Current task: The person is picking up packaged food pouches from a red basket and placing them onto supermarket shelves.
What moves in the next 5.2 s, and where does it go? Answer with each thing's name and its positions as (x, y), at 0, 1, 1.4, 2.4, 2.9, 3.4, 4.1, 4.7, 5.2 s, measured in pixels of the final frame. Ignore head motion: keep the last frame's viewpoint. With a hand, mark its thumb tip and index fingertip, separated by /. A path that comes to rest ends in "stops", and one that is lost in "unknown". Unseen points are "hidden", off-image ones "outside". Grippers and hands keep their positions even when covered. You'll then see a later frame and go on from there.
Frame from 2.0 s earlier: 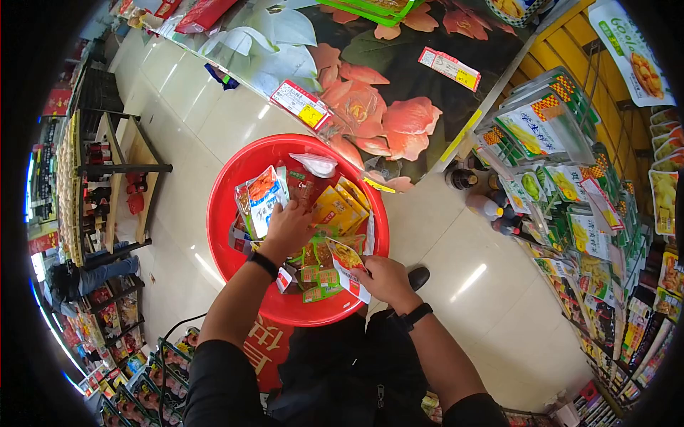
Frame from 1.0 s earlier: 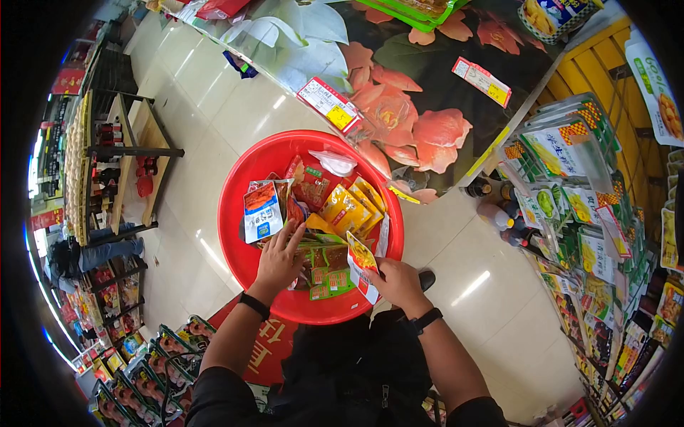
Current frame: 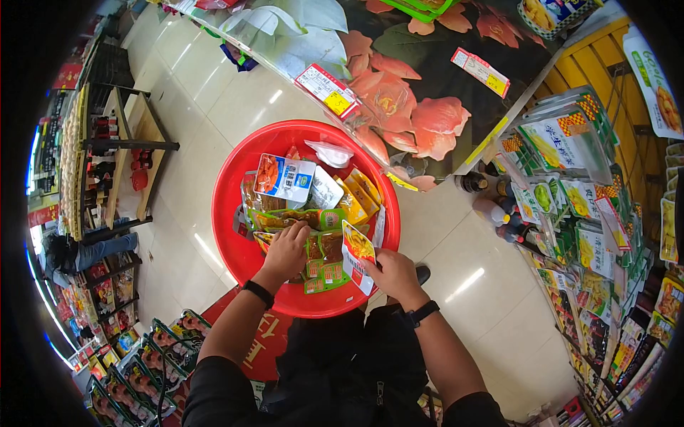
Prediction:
white, red and yellow pouch: (358, 256) (356, 259) (356, 261) (363, 256) (368, 246) (363, 284) hidden hidden hidden
green-edged pickle pouch: (324, 248) (324, 248) (324, 248) (324, 258) (324, 265) (329, 319) (393, 361) (490, 409) outside
left hand: (301, 248)/(309, 230) (277, 261)/(269, 234) (284, 264)/(280, 245) (336, 238)/(333, 231) (299, 266)/(295, 262) (301, 352)/(302, 351) (320, 396)/(320, 395) (256, 315)/(254, 308) outside
right hand: (365, 262)/(376, 264) (365, 264)/(371, 261) (365, 265)/(373, 263) (368, 262)/(381, 265) (366, 256)/(369, 253) (359, 293)/(364, 268) (433, 380)/(421, 362) (508, 417)/(502, 403) outside/(520, 422)

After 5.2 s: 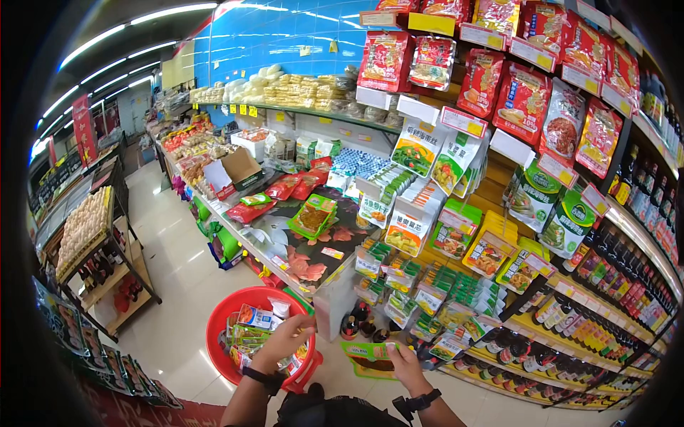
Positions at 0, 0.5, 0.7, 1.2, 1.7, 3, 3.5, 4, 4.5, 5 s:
green-edged pickle pouch: (373, 361) (376, 356) (378, 344) (355, 228) (357, 165) (367, 146) (371, 144) (398, 141) (398, 138) (400, 135)
left hand: (313, 332)/(312, 320) (367, 344)/(367, 338) (375, 333)/(374, 328) (356, 185)/(357, 181) (360, 129)/(361, 130) (372, 106)/(382, 101) (380, 111)/(386, 103) (399, 110)/(399, 100) (402, 105)/(400, 98) (401, 102)/(400, 96)
right hand: (390, 346)/(383, 347) (395, 342)/(384, 342) (398, 330)/(387, 328) (382, 206)/(379, 198) (369, 136)/(383, 118) (385, 119)/(389, 113) (379, 122)/(385, 111) (375, 138)/(394, 124) (396, 237)/(395, 213) (431, 266)/(433, 259)

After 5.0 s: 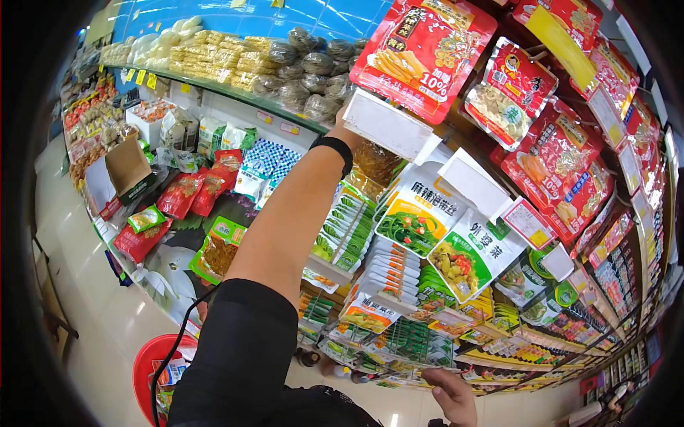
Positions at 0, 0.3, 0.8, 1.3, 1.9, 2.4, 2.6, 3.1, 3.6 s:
green-edged pickle pouch: (219, 252) (219, 252) (219, 252) (223, 251) (220, 252) (222, 234) (238, 221) (296, 205) (305, 203)
left hand: (386, 111)/(383, 99) (355, 120)/(349, 107) (246, 181)/(247, 182) (225, 255)/(209, 236) (221, 262)/(199, 239) (216, 234)/(216, 222) (228, 215)/(230, 194) (311, 186)/(312, 140) (318, 181)/(333, 162)
right hand: (434, 389)/(432, 375) (424, 387)/(423, 372) (376, 396)/(377, 385) outside (372, 423)/(372, 424) (369, 426)/(368, 425) stops

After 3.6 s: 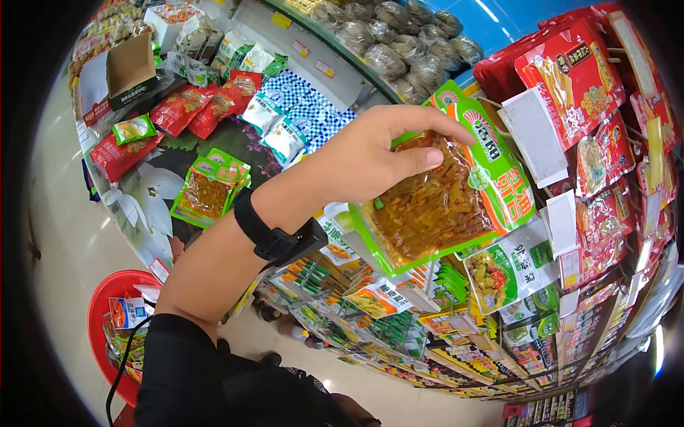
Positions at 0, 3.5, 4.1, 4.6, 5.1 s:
green-edged pickle pouch: (440, 187) (430, 135) stops
left hand: (443, 159)/(464, 143) (314, 160)/(314, 157) (183, 259)/(186, 259) (201, 320)/(202, 315) (218, 367)/(217, 361)
right hand: (328, 401)/(326, 397) (315, 402)/(316, 397) (323, 404)/(320, 399) (332, 390)/(329, 384) (328, 409)/(325, 412)

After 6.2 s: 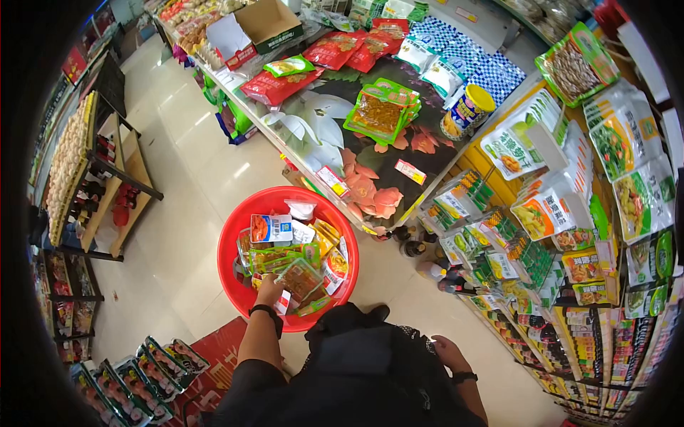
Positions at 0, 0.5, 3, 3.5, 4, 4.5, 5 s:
green-edged pickle pouch: (301, 284) (305, 283) hidden (608, 123) (601, 106) (592, 90) (596, 96)
right hand: (433, 346)/(432, 340) (433, 360)/(434, 355) unknown

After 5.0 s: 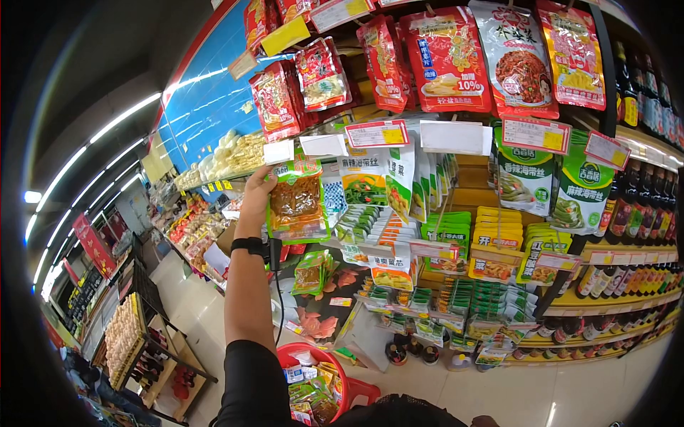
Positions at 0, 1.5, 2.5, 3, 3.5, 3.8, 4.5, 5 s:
green-edged pickle pouch: (297, 201) (297, 202) hidden hidden (343, 149) (345, 163) stops
right hand: (473, 422)/(471, 425) (469, 405)/(469, 408) unknown

